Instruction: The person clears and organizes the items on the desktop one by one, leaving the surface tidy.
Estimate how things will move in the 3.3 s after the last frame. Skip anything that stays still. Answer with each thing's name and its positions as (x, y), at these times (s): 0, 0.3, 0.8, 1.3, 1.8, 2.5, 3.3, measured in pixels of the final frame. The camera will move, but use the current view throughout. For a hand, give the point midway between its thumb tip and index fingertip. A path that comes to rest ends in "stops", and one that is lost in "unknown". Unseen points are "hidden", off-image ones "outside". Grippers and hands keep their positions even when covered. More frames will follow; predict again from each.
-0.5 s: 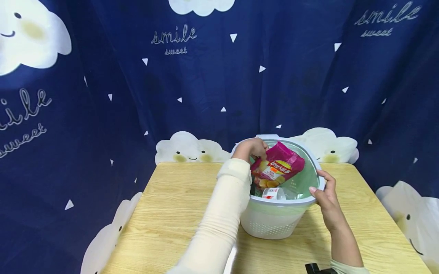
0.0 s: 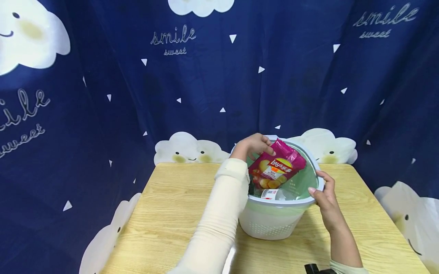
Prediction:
magenta Lay's chip bag: (277, 165) (277, 167) (280, 173) (282, 177) (283, 177) (281, 174) (276, 178)
left hand: (275, 153) (276, 152) (273, 159) (280, 157) (280, 157) (269, 153) (259, 161)

